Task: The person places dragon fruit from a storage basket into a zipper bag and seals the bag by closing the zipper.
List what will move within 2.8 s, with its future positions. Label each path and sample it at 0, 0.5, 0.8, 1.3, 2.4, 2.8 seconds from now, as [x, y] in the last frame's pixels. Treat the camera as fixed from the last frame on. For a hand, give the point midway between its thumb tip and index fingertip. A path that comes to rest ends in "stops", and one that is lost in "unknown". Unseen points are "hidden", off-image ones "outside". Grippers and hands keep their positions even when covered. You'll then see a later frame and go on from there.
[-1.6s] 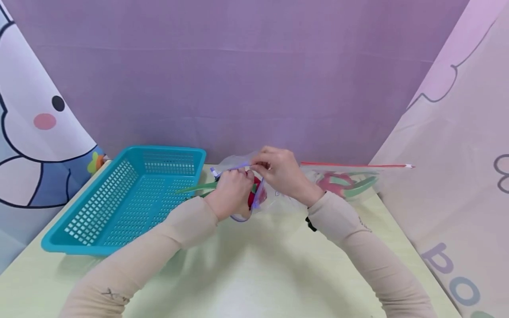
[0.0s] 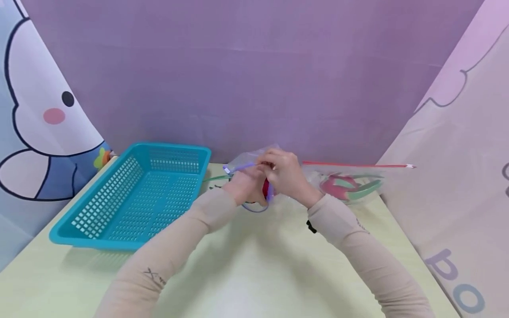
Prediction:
red dragon fruit with green leaves: [265, 188] [260, 186] [259, 193] [253, 200] [251, 198] [246, 199]
clear bag with purple zipper: [253, 170] [266, 185] [262, 186] [259, 189] [254, 181] hidden
left hand: [267, 188] [256, 181] [249, 186] [252, 190] [254, 192] unknown
right hand: [257, 165] [259, 157] [258, 157] [259, 156] [260, 153] unknown

